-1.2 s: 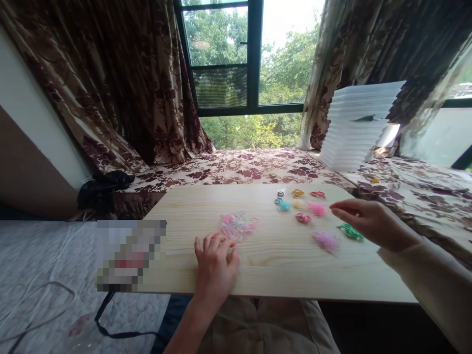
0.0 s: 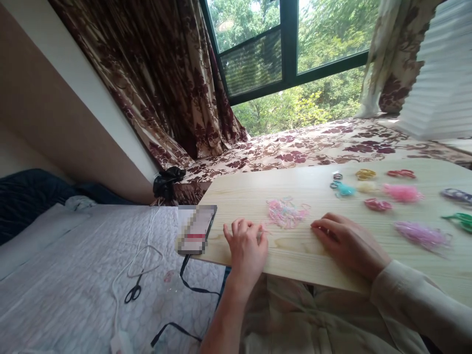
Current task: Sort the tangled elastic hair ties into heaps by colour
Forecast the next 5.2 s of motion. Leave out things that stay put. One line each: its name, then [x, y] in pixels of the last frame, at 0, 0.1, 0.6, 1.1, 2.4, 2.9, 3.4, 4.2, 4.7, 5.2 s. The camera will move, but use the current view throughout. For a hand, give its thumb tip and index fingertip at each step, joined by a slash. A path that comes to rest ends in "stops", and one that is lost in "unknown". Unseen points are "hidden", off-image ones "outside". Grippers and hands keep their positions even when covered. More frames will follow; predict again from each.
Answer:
small pink hair tie: [267, 232] [274, 236] [284, 237] [286, 238] [288, 235] [287, 236] [289, 234] [423, 186] [414, 187] hidden
left hand: [262, 232]/[264, 228] [268, 234]/[272, 231] [274, 235]/[279, 234] [274, 234]/[280, 232] [279, 234]/[285, 235] [277, 233]/[285, 238] [279, 233]/[285, 239] [278, 235]/[281, 232] stops
right hand: [313, 226]/[311, 230] [314, 226]/[311, 230] [308, 229]/[304, 235] [293, 230]/[293, 235] [294, 234]/[288, 232] [291, 232]/[288, 242] [293, 232]/[291, 237] [430, 184]/[429, 187] [414, 182]/[418, 189] [420, 196]/[421, 196]

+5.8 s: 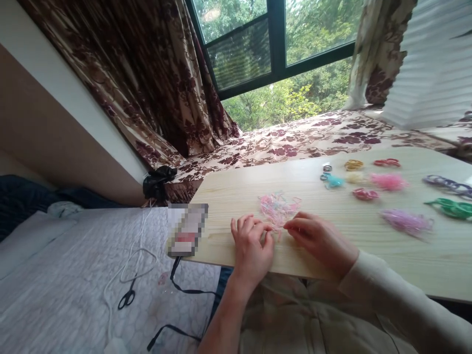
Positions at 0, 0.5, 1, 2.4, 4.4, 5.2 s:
right hand: [290, 227]/[283, 231] [288, 229]/[283, 232] [284, 231]/[281, 233] [288, 227]/[283, 236] [420, 159]/[423, 166] [290, 222]/[285, 226]

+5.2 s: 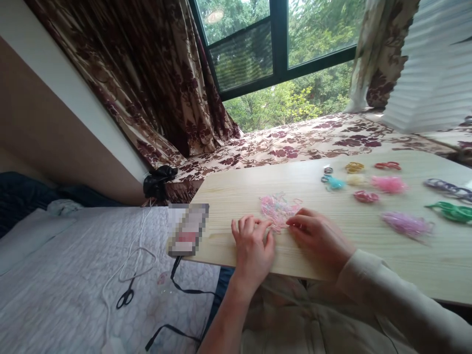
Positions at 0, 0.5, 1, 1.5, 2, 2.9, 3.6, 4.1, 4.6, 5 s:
small pink hair tie: hidden [280, 229] [281, 228] [281, 228] [283, 227] [282, 227] [320, 218] [407, 173] hidden hidden
left hand: [267, 231]/[274, 222] [269, 231]/[272, 230] [269, 230]/[269, 233] [271, 230]/[272, 223] [275, 229]/[280, 222] [274, 229]/[280, 232] [270, 228]/[277, 224] [273, 229]/[277, 227] [272, 229]/[277, 228] [267, 227]/[275, 224]
right hand: [290, 224]/[286, 227] [290, 226]/[286, 228] [290, 224]/[289, 227] [289, 223]/[291, 229] [287, 225]/[289, 232] [288, 228]/[283, 222] [324, 216]/[322, 221] [408, 167]/[412, 171] [412, 162]/[419, 167] [319, 228]/[316, 232]

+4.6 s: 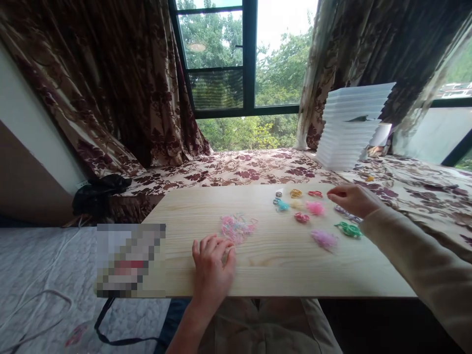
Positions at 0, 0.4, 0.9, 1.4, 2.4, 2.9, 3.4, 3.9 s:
left hand: [230, 247]/[235, 246] [225, 246]/[233, 242] [219, 246]/[224, 243] [226, 250]/[226, 248] [223, 249]/[227, 251] [226, 248]/[230, 250] [229, 250]/[233, 252] [231, 252]/[235, 249]
right hand: [326, 193]/[330, 196] [268, 244]/[266, 249] [247, 244]/[245, 248] [246, 244]/[244, 249] [246, 244]/[243, 249] [242, 250]/[236, 244] [241, 248]/[239, 250] [242, 246]/[243, 255]

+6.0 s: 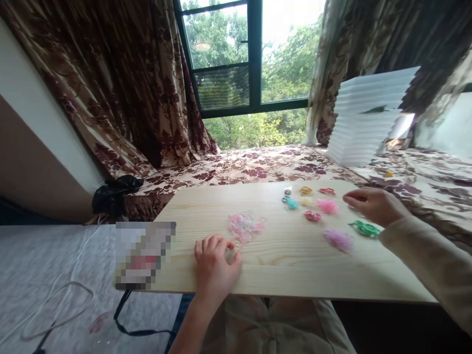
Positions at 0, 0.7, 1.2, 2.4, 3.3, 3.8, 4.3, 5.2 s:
small pink hair tie: hidden hidden hidden [243, 246] [242, 244] [245, 245] [329, 220] hidden
right hand: [344, 197]/[346, 198] [351, 201]/[349, 201] [253, 242]/[251, 248] [247, 245]/[245, 251] [247, 245]/[243, 248] [249, 242]/[247, 249] [330, 221]/[330, 218] unknown

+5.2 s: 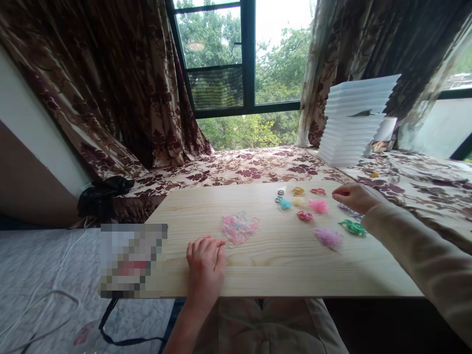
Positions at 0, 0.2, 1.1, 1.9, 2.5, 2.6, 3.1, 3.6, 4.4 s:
small pale yellow hair tie: hidden hidden [236, 249] [236, 248] [237, 249] [237, 249] [238, 253] [241, 249] [304, 196]
left hand: [219, 246]/[225, 245] [219, 246]/[225, 244] [224, 249]/[229, 248] [225, 249]/[227, 252] [229, 252]/[233, 255] [230, 253]/[234, 256] [233, 255]/[238, 257] [224, 249]/[230, 248] [224, 248]/[229, 248]

